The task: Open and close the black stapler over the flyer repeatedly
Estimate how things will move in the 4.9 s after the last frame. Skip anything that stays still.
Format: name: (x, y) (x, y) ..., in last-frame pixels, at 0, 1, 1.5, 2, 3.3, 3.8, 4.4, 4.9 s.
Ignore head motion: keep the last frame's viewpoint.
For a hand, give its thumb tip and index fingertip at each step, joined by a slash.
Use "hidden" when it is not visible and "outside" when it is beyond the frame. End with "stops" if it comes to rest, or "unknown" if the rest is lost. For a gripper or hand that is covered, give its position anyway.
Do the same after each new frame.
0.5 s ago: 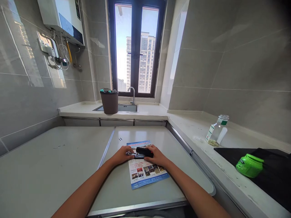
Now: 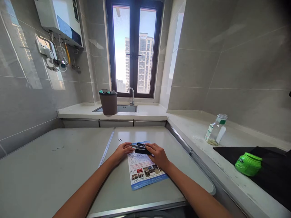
black stapler: (142, 149) (144, 147) (145, 151) (144, 152) (146, 154) stops
small silver staple strips: hidden (126, 146) hidden hidden (157, 139) stops
left hand: (133, 148)/(133, 145) (130, 147)/(130, 146) (131, 144)/(131, 147) (135, 152)/(135, 154) (130, 157)/(133, 150) (121, 145)/(121, 141) (122, 146)/(122, 144) (123, 146)/(123, 144)
right hand: (149, 153)/(144, 148) (149, 150)/(146, 145) (146, 153)/(146, 151) (146, 151)/(145, 145) (160, 140)/(157, 139) (160, 144)/(162, 138) (160, 144)/(158, 141) (160, 144)/(158, 142)

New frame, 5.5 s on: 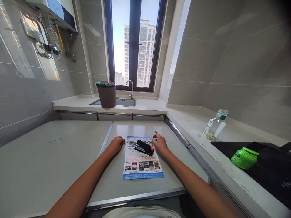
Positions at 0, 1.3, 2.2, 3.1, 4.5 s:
black stapler: (144, 148) (142, 146) (140, 153) (156, 137) (153, 140)
blue and white flyer: (142, 157) (142, 157) (142, 159) (139, 163) (139, 161)
left hand: (124, 142)/(126, 143) (132, 144)/(136, 144) (136, 158)/(138, 148) (127, 140)/(130, 140) (127, 141)/(128, 139)
right hand: (154, 140)/(152, 139) (142, 149)/(141, 145) (140, 157)/(137, 149) (156, 138)/(156, 133) (155, 141)/(149, 136)

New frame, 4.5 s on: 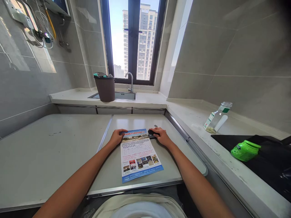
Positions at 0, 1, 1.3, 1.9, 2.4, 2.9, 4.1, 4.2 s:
black stapler: (153, 133) (152, 134) (152, 134) (152, 134) (149, 129) (141, 140) (160, 138) (160, 138)
blue and white flyer: (139, 153) (140, 154) (140, 154) (139, 154) (139, 154) (146, 153) (162, 148) (162, 148)
left hand: (127, 134)/(128, 132) (127, 134)/(128, 132) (127, 134)/(128, 132) (126, 134)/(128, 132) (125, 134)/(129, 132) (121, 130)/(123, 130) (109, 131)/(105, 130) (109, 131)/(105, 130)
right hand: (155, 134)/(149, 129) (155, 135)/(148, 130) (155, 135)/(147, 131) (156, 135)/(148, 130) (154, 134)/(149, 124) (146, 142)/(142, 134) (165, 132)/(165, 134) (165, 132)/(165, 134)

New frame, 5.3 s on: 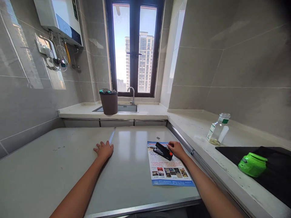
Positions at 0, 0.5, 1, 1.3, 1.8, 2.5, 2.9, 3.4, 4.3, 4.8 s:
black stapler: (163, 151) (163, 151) (163, 151) (163, 151) (156, 150) (121, 155) (121, 155) (121, 155) (122, 156) (124, 157)
blue and white flyer: (167, 163) (167, 163) (167, 163) (167, 163) (160, 162) (120, 170) (121, 169) (121, 169) (121, 170) (126, 173)
left hand: (111, 145)/(107, 143) (111, 145)/(107, 142) (111, 145)/(107, 143) (112, 145)/(107, 143) (112, 145)/(108, 143) (106, 139)/(106, 143) (108, 141)/(107, 144) (108, 142)/(107, 144) (105, 143)/(105, 144) (105, 143)/(106, 144)
right hand: (168, 145)/(168, 147) (167, 145)/(168, 147) (167, 145)/(168, 148) (165, 146)/(164, 146) (153, 143)/(151, 139) (119, 144)/(120, 138) (160, 141)/(160, 144) (166, 142)/(166, 144) (124, 153)/(125, 149) (124, 158)/(123, 153)

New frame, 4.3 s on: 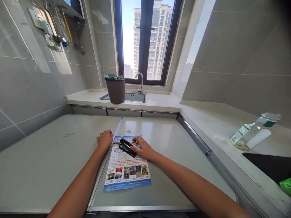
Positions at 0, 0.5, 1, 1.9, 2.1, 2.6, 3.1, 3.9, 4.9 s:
black stapler: (128, 148) (130, 149) (152, 154) (148, 153) (147, 154) (146, 149) stops
blue and white flyer: (127, 162) (132, 165) (155, 169) (149, 160) stops
left hand: (111, 134)/(112, 134) (111, 134)/(113, 135) (114, 134)/(113, 133) (114, 134)/(112, 134) (116, 132)/(116, 134) (124, 134)/(124, 137) (123, 132)/(123, 136) (128, 136)/(128, 138) (131, 140)/(133, 142)
right hand: (131, 147)/(132, 143) (130, 151)/(129, 146) (153, 153)/(150, 148) (150, 151)/(147, 147) (150, 152)/(147, 146) (148, 148)/(145, 143) (148, 149)/(147, 146) (149, 150)/(145, 142) (149, 148)/(146, 141)

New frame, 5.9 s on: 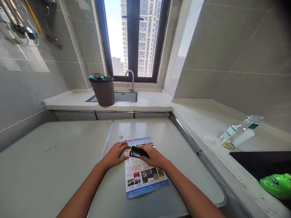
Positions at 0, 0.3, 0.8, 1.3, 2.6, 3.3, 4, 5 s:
black stapler: (139, 153) (142, 156) (142, 157) (143, 158) (141, 155) (138, 154) (137, 153) (137, 151)
left hand: (128, 157)/(130, 148) (127, 157)/(131, 148) (132, 164)/(134, 157) (133, 163)/(134, 159) (132, 158)/(131, 155) (127, 154)/(132, 148) (127, 152)/(132, 148) (129, 151)/(132, 148)
right hand: (142, 157)/(138, 149) (145, 161)/(140, 152) (150, 160)/(145, 153) (152, 156)/(147, 153) (142, 160)/(139, 152) (143, 154)/(135, 153) (142, 155)/(136, 153) (144, 152)/(136, 151)

